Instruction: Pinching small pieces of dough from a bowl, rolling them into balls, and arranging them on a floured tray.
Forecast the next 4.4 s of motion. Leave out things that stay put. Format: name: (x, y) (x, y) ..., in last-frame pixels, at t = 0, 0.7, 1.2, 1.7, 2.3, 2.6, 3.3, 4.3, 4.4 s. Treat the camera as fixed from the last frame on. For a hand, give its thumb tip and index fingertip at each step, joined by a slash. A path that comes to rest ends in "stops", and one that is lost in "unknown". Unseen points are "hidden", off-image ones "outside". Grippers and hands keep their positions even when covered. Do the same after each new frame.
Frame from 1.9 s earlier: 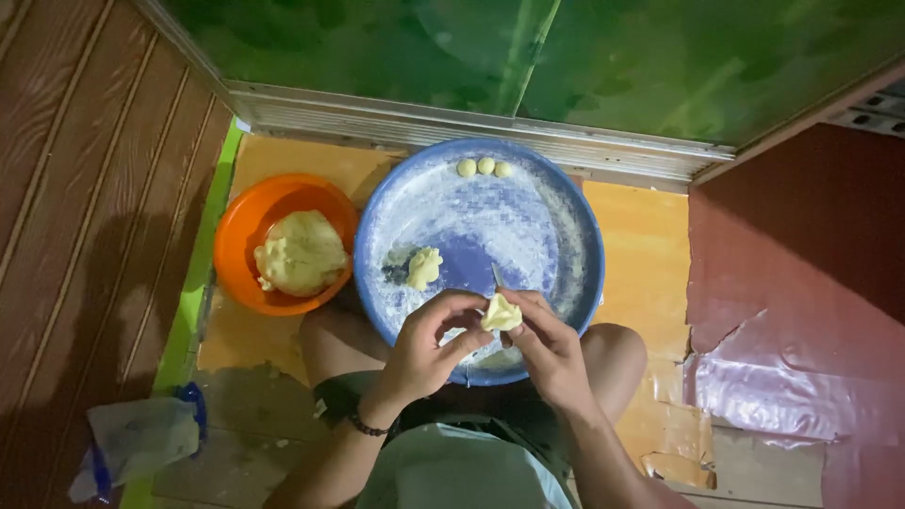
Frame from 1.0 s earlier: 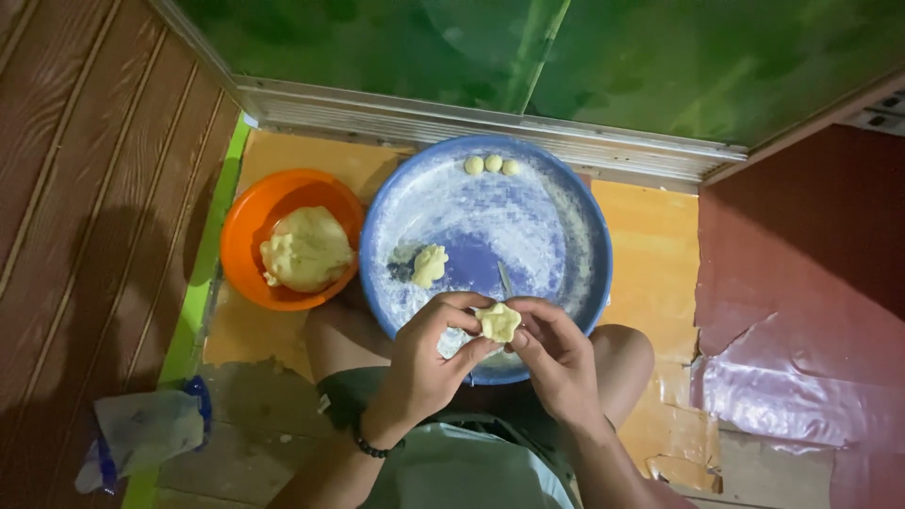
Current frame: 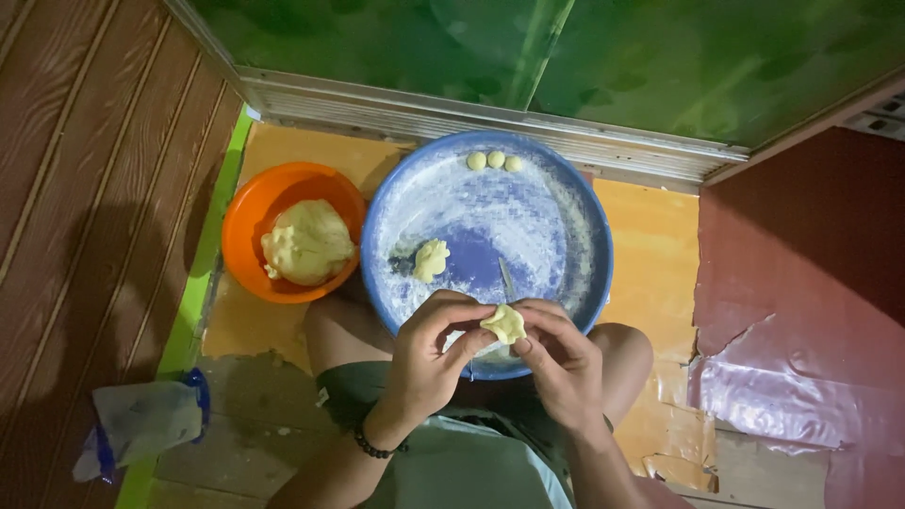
small pale yellow dough piece: (505, 325) (490, 316) (474, 347) (484, 362) (500, 359) (483, 335) (499, 333) (464, 315) (483, 326)
left hand: (493, 337)/(491, 314) (477, 330)/(477, 314) (513, 374)/(515, 324) (536, 377)/(526, 362) (542, 391)/(539, 333) (533, 338)/(502, 332) (544, 366)/(536, 344) (510, 334)/(495, 329) (522, 356)/(519, 336)
right hand: (516, 345)/(515, 316) (507, 338)/(509, 317) (500, 355)/(485, 332) (517, 361)/(489, 343) (523, 360)/(510, 335) (536, 347)/(532, 330) (521, 353)/(492, 316) (495, 345)/(485, 321) (504, 345)/(489, 325)

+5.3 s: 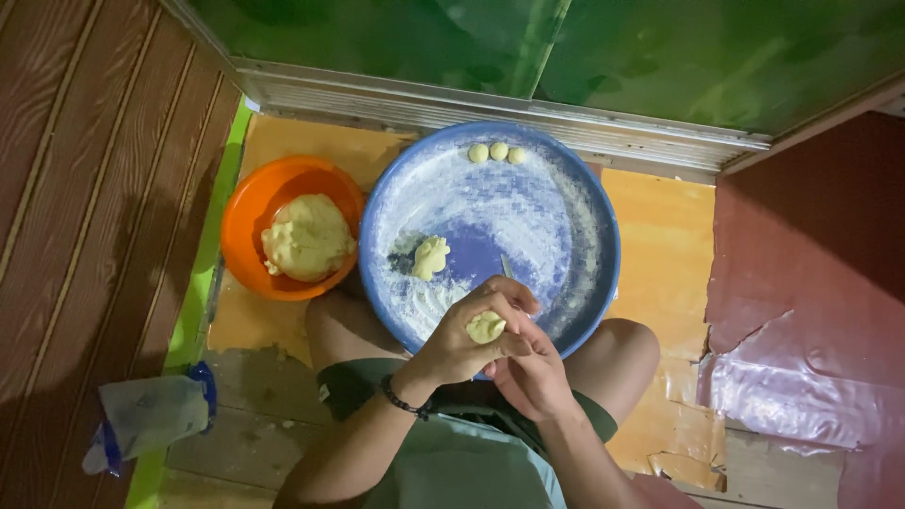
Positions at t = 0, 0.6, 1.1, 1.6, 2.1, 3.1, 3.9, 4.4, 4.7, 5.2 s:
small pale yellow dough piece: (485, 328) (487, 316) (492, 314) (493, 314) (488, 307) (517, 299) (517, 302) (511, 309) (509, 316) (501, 320)
left hand: (534, 356)/(521, 339) (530, 335)/(518, 325) (521, 304)/(501, 308) (519, 301)/(502, 309) (521, 311)/(506, 300) (512, 320)/(513, 274) (500, 308)/(499, 296) (491, 308)/(495, 301) (484, 299)/(490, 297) (487, 302)/(497, 296)
right hand: (516, 339)/(492, 315) (507, 330)/(493, 312) (507, 357)/(493, 322) (514, 350)/(498, 314) (530, 353)/(520, 312) (527, 317)/(532, 287) (527, 315)/(535, 293) (527, 310)/(528, 298) (530, 312)/(523, 308) (522, 321)/(514, 316)

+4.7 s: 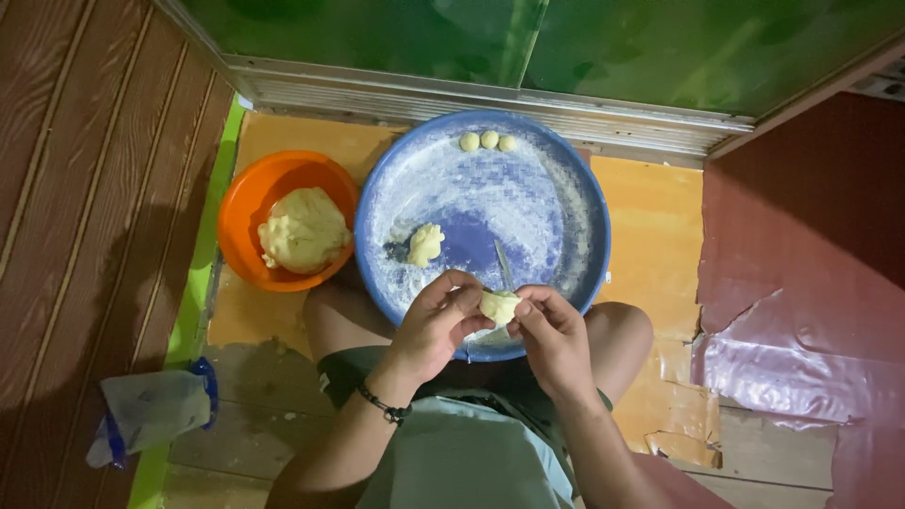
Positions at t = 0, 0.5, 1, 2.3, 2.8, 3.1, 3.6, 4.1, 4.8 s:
small pale yellow dough piece: (499, 307) (491, 311) (514, 322) (499, 309) (504, 309) (499, 313) (491, 299) (486, 274) (483, 301)
left hand: (473, 290)/(480, 288) (477, 294)/(487, 287) (491, 336)/(501, 298) (487, 323)/(487, 305) (487, 320)/(476, 286) (485, 323)/(485, 298) (483, 306)/(471, 300) (476, 299)/(490, 282) (479, 319)/(484, 279)
right hand: (520, 302)/(513, 298) (511, 311)/(503, 306) (520, 329)/(525, 317) (511, 322)/(511, 313) (509, 330)/(517, 299) (519, 325)/(517, 299) (503, 310)/(512, 300) (497, 300)/(500, 281) (497, 313)/(498, 297)

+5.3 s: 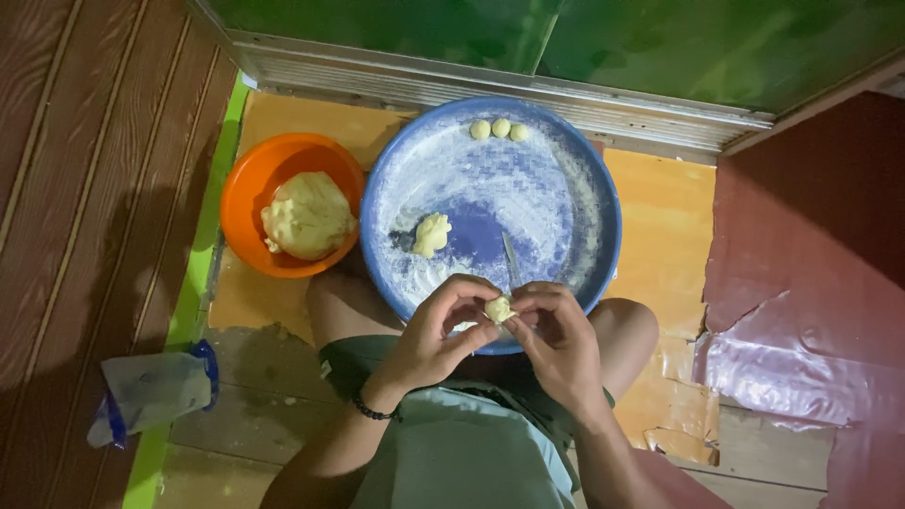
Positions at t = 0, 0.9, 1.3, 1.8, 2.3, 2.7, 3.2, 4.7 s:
small pale yellow dough piece: (499, 310) (508, 312) (515, 336) (513, 327) (511, 342) (513, 336) (497, 331) (502, 285)
left hand: (499, 329)/(499, 297) (496, 335)/(502, 301) (511, 352)/(508, 325) (503, 347)/(503, 323) (504, 367)/(512, 323) (523, 357)/(501, 334) (491, 311)/(485, 325) (497, 304)/(495, 270)
right hand: (510, 319)/(516, 302) (532, 334)/(535, 315) (529, 342)/(532, 327) (521, 339)/(527, 313) (532, 351)/(526, 335) (533, 348)/(523, 324) (511, 341)/(510, 325) (518, 312)/(508, 299)

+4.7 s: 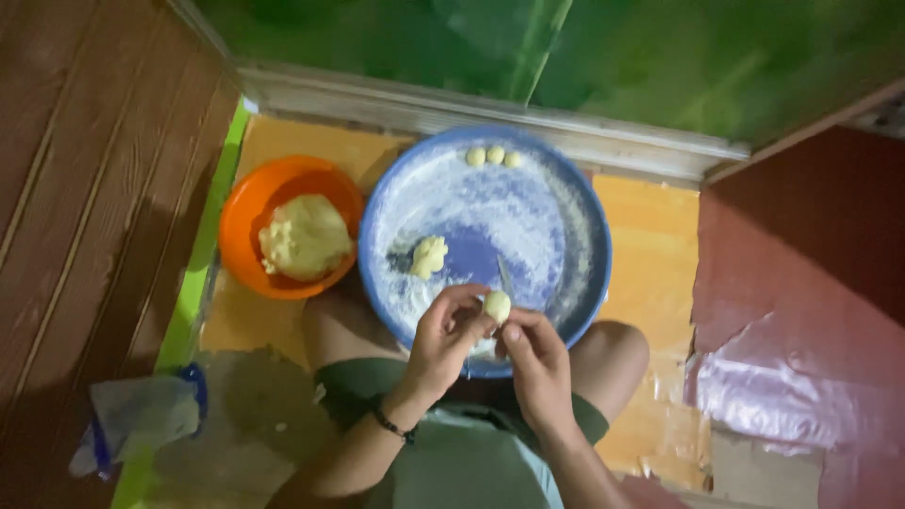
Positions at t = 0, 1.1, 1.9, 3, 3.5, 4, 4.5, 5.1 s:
small pale yellow dough piece: (496, 307) (510, 294) (514, 294) (485, 309) (494, 315) (487, 321) (490, 328) (492, 325)
left hand: (491, 324)/(490, 292) (498, 310)/(497, 302) (498, 328)/(517, 311) (478, 321)/(484, 296) (490, 334)/(495, 300) (494, 341)/(499, 305) (500, 341)/(501, 312) (494, 341)/(499, 318)
right hand: (512, 333)/(502, 320) (517, 307)/(520, 301) (526, 312)/(519, 305) (506, 326)/(502, 302) (513, 330)/(507, 308) (508, 338)/(503, 314) (510, 341)/(513, 312) (504, 346)/(504, 322)

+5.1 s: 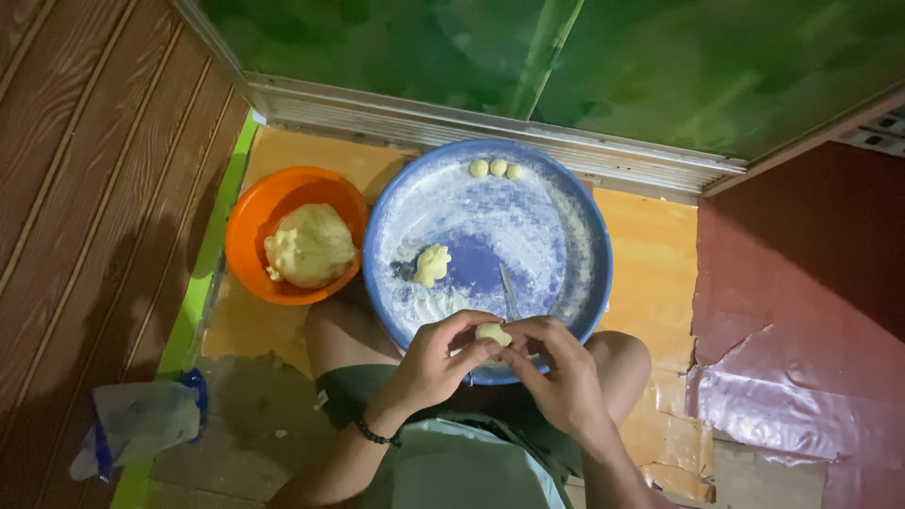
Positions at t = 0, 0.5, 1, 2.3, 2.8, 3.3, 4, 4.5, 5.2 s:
left hand: (494, 350)/(499, 328) (494, 360)/(499, 330) (481, 365)/(493, 314) (487, 349)/(503, 322) (493, 364)/(498, 335) (487, 351)/(490, 342) (488, 343)/(493, 348) (507, 352)/(507, 345) (487, 349)/(498, 347)
right hand: (504, 355)/(504, 332) (507, 353)/(508, 339) (506, 355)/(505, 340) (504, 350)/(507, 332) (512, 351)/(506, 345) (505, 362)/(506, 343) (507, 355)/(506, 351) (530, 322)/(505, 354) (496, 370)/(498, 362)

